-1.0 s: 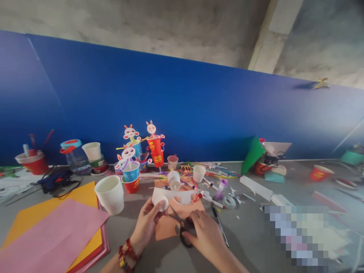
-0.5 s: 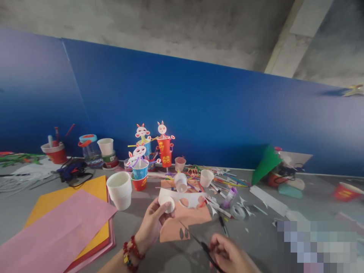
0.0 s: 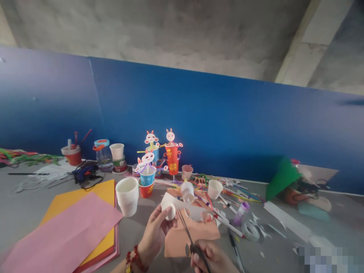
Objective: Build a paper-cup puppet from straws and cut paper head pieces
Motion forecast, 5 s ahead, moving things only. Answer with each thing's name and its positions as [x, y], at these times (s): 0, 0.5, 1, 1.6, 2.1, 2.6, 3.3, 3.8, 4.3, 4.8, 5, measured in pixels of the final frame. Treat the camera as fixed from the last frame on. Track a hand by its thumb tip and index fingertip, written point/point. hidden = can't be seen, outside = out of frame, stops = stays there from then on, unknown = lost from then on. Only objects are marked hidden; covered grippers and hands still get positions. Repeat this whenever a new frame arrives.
round white paper head piece: [169, 212] [178, 223] [179, 226] [179, 226] [179, 226] [179, 227] [178, 226] [178, 227] [178, 229] [178, 227] [177, 226]
white paper offcut: [189, 209] [196, 217] [196, 220] [197, 220] [197, 221] [197, 221] [197, 221] [196, 223] stops
left hand: [171, 208]/[172, 209] [180, 216]/[181, 224] [183, 219]/[183, 226] [184, 220]/[183, 225] [183, 220]/[184, 225] [183, 221]/[185, 226] [183, 220]/[184, 226] [184, 221]/[184, 228] [184, 223]/[185, 231] [183, 222]/[183, 230] [183, 221]/[182, 228]
right hand: [192, 252]/[194, 261] [193, 247]/[191, 258] [193, 249]/[193, 258] [192, 248]/[197, 259] [193, 248]/[197, 260] [193, 249]/[198, 260] [193, 246]/[199, 258] [193, 252]/[199, 260] [194, 251]/[202, 262] stops

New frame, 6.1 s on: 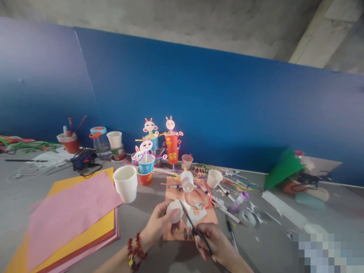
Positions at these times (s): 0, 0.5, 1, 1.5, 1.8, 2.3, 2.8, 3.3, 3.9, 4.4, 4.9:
left hand: [180, 208]/[180, 215] [181, 211]/[180, 219] [181, 210]/[179, 219] [180, 210]/[180, 217] [180, 209]/[180, 215] [182, 212]/[181, 220] [181, 212]/[181, 220] [183, 213]/[181, 223] [181, 213]/[180, 221] stops

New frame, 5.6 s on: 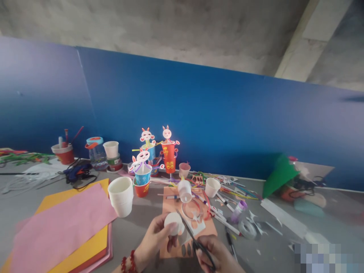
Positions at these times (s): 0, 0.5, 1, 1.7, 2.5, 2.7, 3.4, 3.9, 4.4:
left hand: [178, 222]/[179, 231] [179, 222]/[178, 232] [179, 224]/[175, 224] [180, 223]/[178, 222] stops
right hand: [195, 250]/[199, 260] [194, 248]/[199, 257] [197, 248]/[198, 258] [192, 249]/[191, 265] [193, 248]/[193, 265] [193, 248]/[194, 263] [195, 247]/[196, 263] stops

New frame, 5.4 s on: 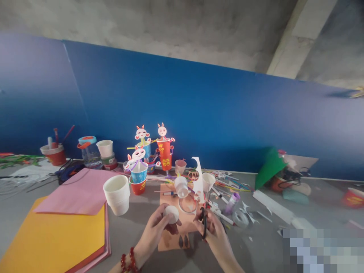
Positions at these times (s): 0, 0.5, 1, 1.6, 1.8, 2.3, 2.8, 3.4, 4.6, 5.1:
black-handled scissors: [205, 214] [195, 223] [201, 242] stops
round white paper head piece: [171, 214] [174, 214] [175, 217] [172, 220] [173, 220] [172, 220] [172, 221] [178, 219] [176, 224] [175, 225]
left hand: [174, 212]/[174, 216] [177, 219]/[178, 213] [170, 210]/[179, 212] [175, 213]/[178, 216] [176, 215]/[178, 217] [176, 215]/[177, 218] [175, 215]/[177, 218] [179, 217]/[180, 216] [174, 220]/[177, 217] [175, 216]/[177, 212]
right hand: [194, 222]/[197, 219] [193, 228]/[198, 230] [208, 250]/[207, 247] [210, 237]/[207, 233] [212, 230]/[206, 223] [207, 229]/[205, 222] [210, 225]/[209, 228] [183, 230]/[180, 231] [184, 222]/[179, 218] [183, 220]/[180, 221]

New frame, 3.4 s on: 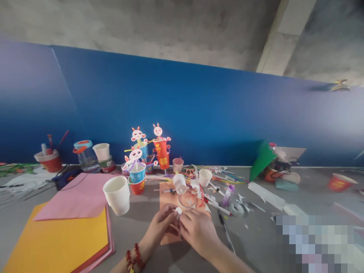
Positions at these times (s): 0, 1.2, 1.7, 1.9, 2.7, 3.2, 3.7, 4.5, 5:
black-handled scissors: [200, 237] [200, 237] [200, 237] [200, 237] [217, 239] [188, 226] [189, 230] stops
round white paper head piece: [177, 214] [176, 219] [175, 220] [177, 222] [172, 216] [170, 215] [172, 216] stops
left hand: [178, 212]/[179, 211] [174, 215]/[177, 213] [175, 212]/[176, 208] [178, 214]/[178, 211] [176, 210]/[173, 214] [174, 208]/[173, 212] [177, 210]/[175, 216] stops
right hand: [183, 224]/[180, 225] [184, 217]/[179, 214] [182, 215]/[180, 216] [182, 215]/[182, 221] [226, 248]/[226, 248] [186, 228]/[191, 237] [187, 233]/[190, 241] stops

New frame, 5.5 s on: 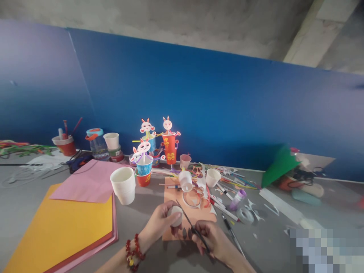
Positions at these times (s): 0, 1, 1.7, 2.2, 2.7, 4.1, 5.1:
black-handled scissors: [194, 230] [203, 223] [209, 236] [215, 239] [221, 243] stops
round white paper head piece: [176, 216] [176, 214] [176, 212] [174, 220] [175, 224] hidden hidden
left hand: [184, 211]/[180, 215] [177, 206]/[178, 213] [175, 207]/[175, 211] [169, 215]/[173, 214] [169, 215]/[172, 216] [172, 229]/[176, 219] [170, 230]/[172, 218]
right hand: [187, 235]/[197, 241] [199, 229]/[209, 234] [219, 248]/[216, 238] [191, 233]/[187, 232] [184, 232]/[179, 228] stops

